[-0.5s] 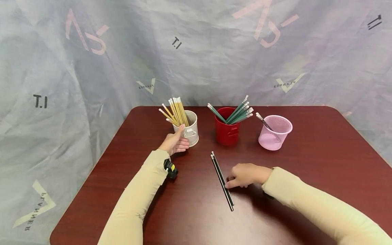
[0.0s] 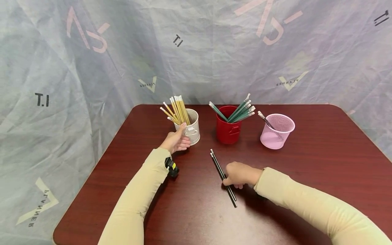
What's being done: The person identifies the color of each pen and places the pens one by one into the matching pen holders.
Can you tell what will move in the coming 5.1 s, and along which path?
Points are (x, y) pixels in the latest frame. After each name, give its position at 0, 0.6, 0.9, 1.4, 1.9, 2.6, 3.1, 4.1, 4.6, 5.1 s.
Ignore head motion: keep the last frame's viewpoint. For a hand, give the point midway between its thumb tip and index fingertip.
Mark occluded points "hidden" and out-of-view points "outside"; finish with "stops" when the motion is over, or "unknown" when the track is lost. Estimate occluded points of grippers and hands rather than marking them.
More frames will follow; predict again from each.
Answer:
black pencil with white eraser: (224, 175) (225, 174) (226, 157) (267, 100) (298, 75) (274, 120) (270, 124) stops
black pencil with white eraser: (223, 180) (223, 180) (223, 180) (223, 180) (223, 180) (223, 180) (223, 180) (224, 176) (234, 176) (244, 120)
right hand: (229, 184) (231, 182) (232, 166) (261, 113) (290, 89) (278, 126) (286, 110) (223, 175) (233, 174) (242, 115)

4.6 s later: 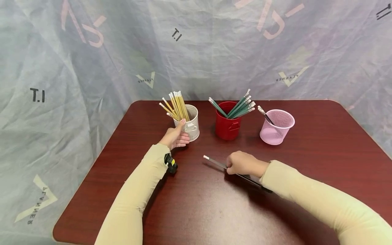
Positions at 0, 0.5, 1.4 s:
black pencil with white eraser: (234, 172) (244, 116) (284, 112)
right hand: (233, 170) (243, 111) (283, 110)

